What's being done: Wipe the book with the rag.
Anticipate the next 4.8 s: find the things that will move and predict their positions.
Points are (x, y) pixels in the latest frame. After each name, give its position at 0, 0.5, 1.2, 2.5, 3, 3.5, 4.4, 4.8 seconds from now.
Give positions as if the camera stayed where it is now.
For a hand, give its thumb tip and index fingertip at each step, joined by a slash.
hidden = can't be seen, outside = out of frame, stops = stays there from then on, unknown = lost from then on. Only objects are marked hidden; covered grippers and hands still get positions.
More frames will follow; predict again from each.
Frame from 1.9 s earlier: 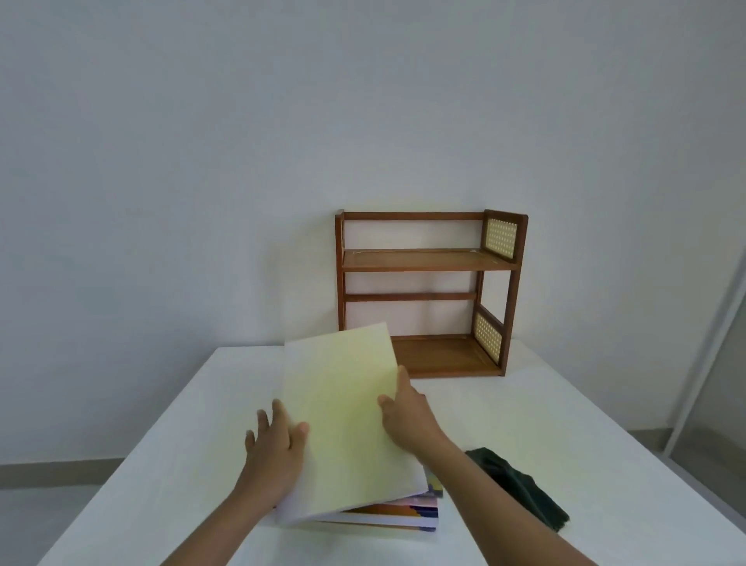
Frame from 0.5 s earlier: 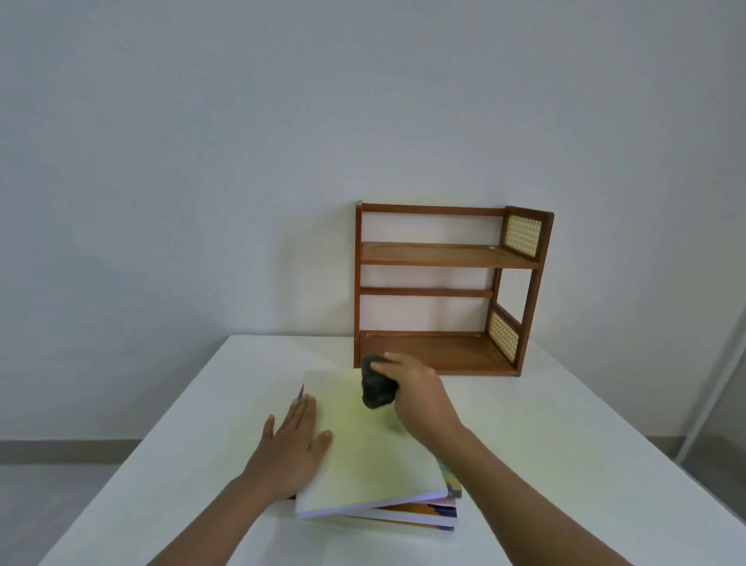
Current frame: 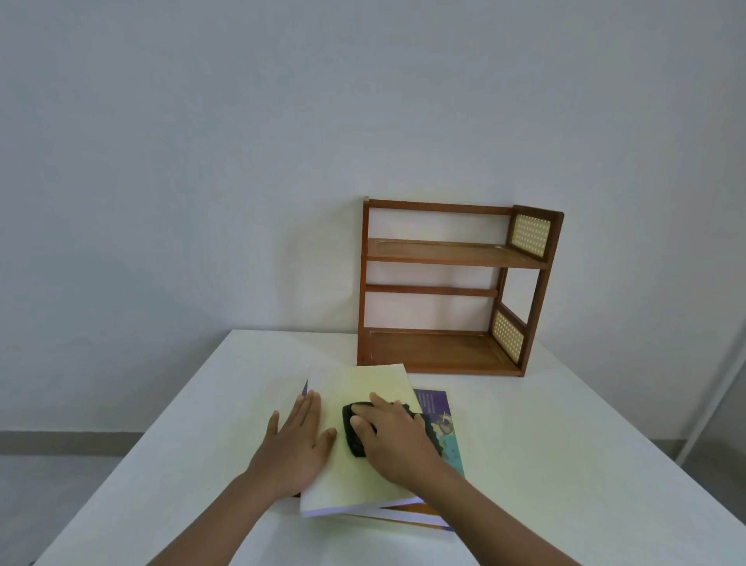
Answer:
dark green rag: (385, 427) (389, 410) (385, 436) (384, 440) (380, 478) (502, 464) (489, 482) (489, 482)
teal and red Thailand book with pale back cover: (359, 438) (359, 438) (359, 438) (359, 438) (359, 438) (372, 433) (386, 326) (389, 342)
left hand: (335, 424)/(316, 391) (328, 421)/(316, 389) (329, 423)/(318, 388) (326, 420)/(318, 392) (328, 421)/(317, 392) (339, 481)/(337, 404) (328, 278)/(339, 287) (337, 296)/(341, 288)
right hand: (358, 416)/(353, 403) (387, 409)/(379, 403) (354, 439)/(341, 422) (366, 443)/(349, 426) (373, 493)/(345, 469) (505, 451)/(496, 448) (430, 322)/(434, 307) (441, 322)/(437, 312)

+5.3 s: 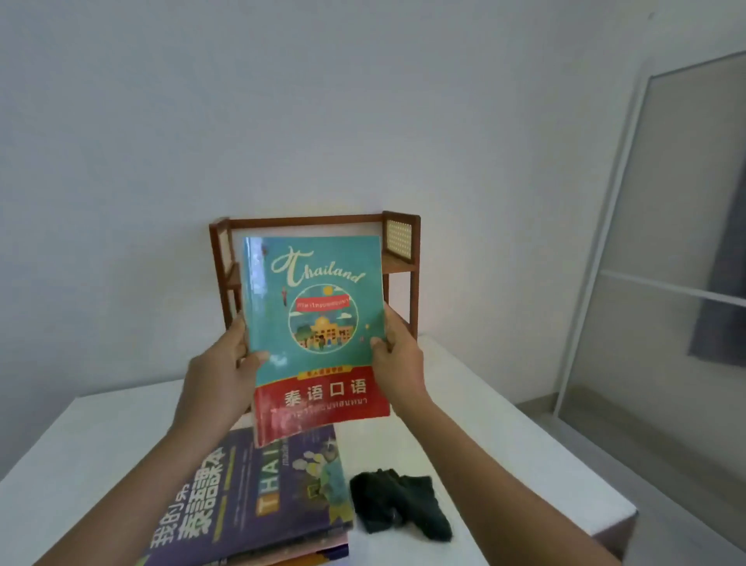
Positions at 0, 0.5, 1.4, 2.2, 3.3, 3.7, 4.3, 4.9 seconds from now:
dark green rag: (400, 502) (400, 502) (382, 507) (223, 520) (198, 533) (219, 450) (291, 482) (332, 443)
teal and red Thailand book with pale back cover: (317, 338) (444, 421) stops
left hand: (266, 350)/(257, 307) (406, 421)/(408, 416) (253, 450)/(231, 417) (159, 527)/(153, 470) (170, 523)/(147, 466) (183, 527)/(143, 467) (187, 533)/(154, 470) (198, 552)/(192, 472)
right hand: (376, 334)/(370, 301) (478, 392)/(469, 386) (369, 483)/(374, 462) (215, 521)/(201, 494) (188, 540)/(168, 530) (210, 453)/(211, 441) (289, 489)/(278, 457) (330, 436)/(330, 416)

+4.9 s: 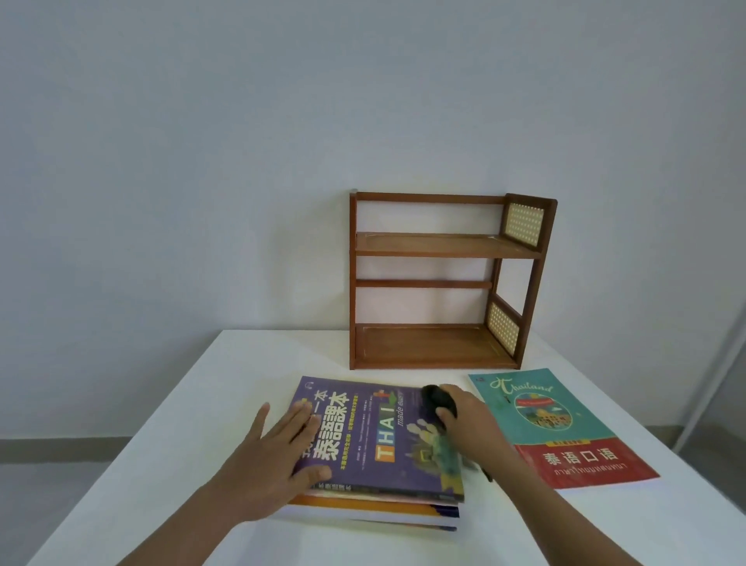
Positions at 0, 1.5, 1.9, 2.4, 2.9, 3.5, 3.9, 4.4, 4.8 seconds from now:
dark green rag: (443, 411) (505, 460) (505, 460) (505, 460) (505, 460) (505, 460) (512, 404) (375, 465) (416, 412)
purple Thai textbook in clear plastic sleeve: (373, 434) (387, 342) (386, 370) (385, 374) (397, 430) (393, 441) stops
left hand: (333, 469)/(323, 405) (334, 362)/(328, 335) (338, 377)/(326, 336) (332, 348)/(329, 327) (355, 408)/(353, 393) (344, 417)/(329, 394) (353, 414)/(331, 374) (349, 421)/(337, 386) (351, 421)/(335, 388)
right hand: (439, 405)/(439, 387) (444, 298)/(455, 269) (433, 340)/(455, 296) (432, 324)/(430, 307) (432, 391)/(428, 384) (475, 409)/(468, 377) (493, 403)/(504, 394) (364, 507)/(338, 476) (412, 424)/(397, 395)

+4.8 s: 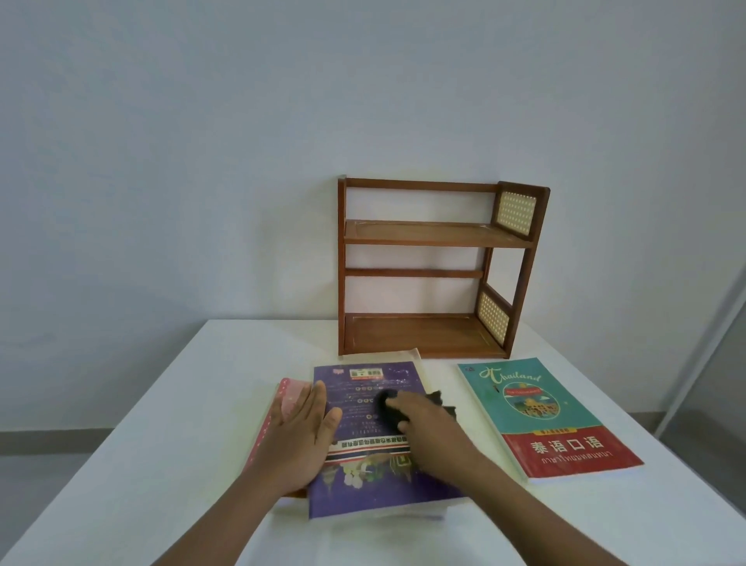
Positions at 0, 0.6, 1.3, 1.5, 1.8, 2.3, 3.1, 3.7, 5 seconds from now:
dark green rag: (402, 408) (394, 369) (365, 365) (354, 424) (404, 406) (410, 426) (499, 484) stops
purple Thai textbook in clear plastic sleeve: (381, 433) (381, 433) (381, 433) (381, 433) (381, 433) (381, 433) (383, 431) (384, 305) (515, 325)
left hand: (339, 413)/(323, 379) (340, 411)/(318, 378) (346, 412)/(315, 374) (345, 414)/(316, 372) (345, 416)/(317, 377) (345, 414)/(318, 377) (328, 481)/(354, 438) (319, 242)/(317, 254) (490, 320)/(461, 307)
right hand: (401, 416)/(385, 386) (396, 381)/(389, 359) (368, 379)/(359, 357) (349, 437)/(329, 415) (418, 413)/(403, 386) (420, 437)/(399, 407) (434, 426)/(443, 409) (502, 231)/(463, 276) (568, 323)/(577, 311)

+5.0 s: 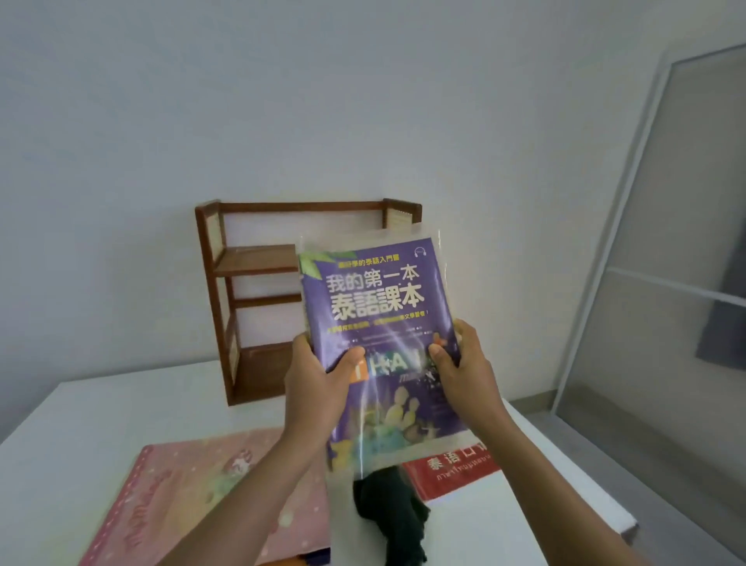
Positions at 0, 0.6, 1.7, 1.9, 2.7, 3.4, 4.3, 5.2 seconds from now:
dark green rag: (394, 511) (394, 511) (355, 487) (428, 421) (481, 401) (233, 482) (167, 545) (196, 452)
purple Thai textbook in clear plastic sleeve: (382, 350) (432, 420) stops
left hand: (359, 348)/(331, 338) (416, 409)/(384, 411) (351, 380)/(326, 369) (361, 388)/(339, 367) (417, 411)/(396, 386) (159, 491)/(148, 453) (145, 516)/(148, 459) (134, 510)/(135, 456)
right hand: (434, 339)/(443, 325) (465, 397)/(472, 395) (357, 484)/(366, 472) (415, 396)/(418, 380) (485, 406)/(486, 399) (243, 486)/(240, 434) (195, 532)/(173, 497) (217, 451)/(215, 417)

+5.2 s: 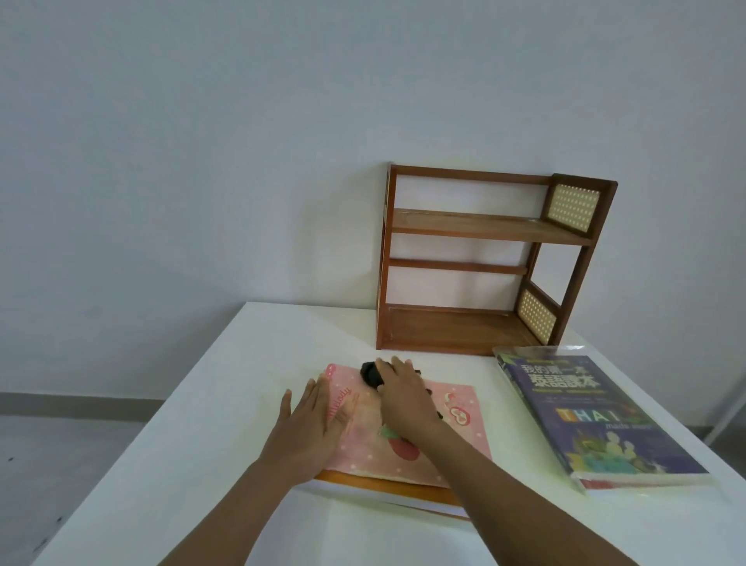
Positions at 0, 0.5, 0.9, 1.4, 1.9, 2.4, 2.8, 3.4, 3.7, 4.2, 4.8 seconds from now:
dark green rag: (380, 377) (343, 393) (358, 451) (484, 413) (543, 487) (558, 483) (558, 483) (558, 483) (547, 486) (405, 442) (421, 439)
pink My Melody notebook: (399, 426) (399, 426) (399, 426) (399, 426) (401, 426) (429, 318) (419, 336) (392, 434) stops
left hand: (346, 407)/(328, 368) (350, 399)/(323, 360) (346, 408)/(322, 371) (354, 411)/(335, 373) (407, 480)/(418, 443) (388, 327)/(395, 323) (370, 314)/(369, 284) (355, 411)/(335, 383) (349, 412)/(346, 377) (363, 418)/(345, 382) (353, 422)/(346, 383)
right hand: (384, 383)/(381, 354) (345, 390)/(334, 373) (366, 456)/(348, 417) (484, 413)/(476, 387) (509, 444)/(507, 440) (513, 395)/(528, 354) (479, 326)/(477, 296) (440, 418)/(434, 390) (510, 450)/(501, 435) (395, 437)/(382, 410) (420, 436)/(401, 408)

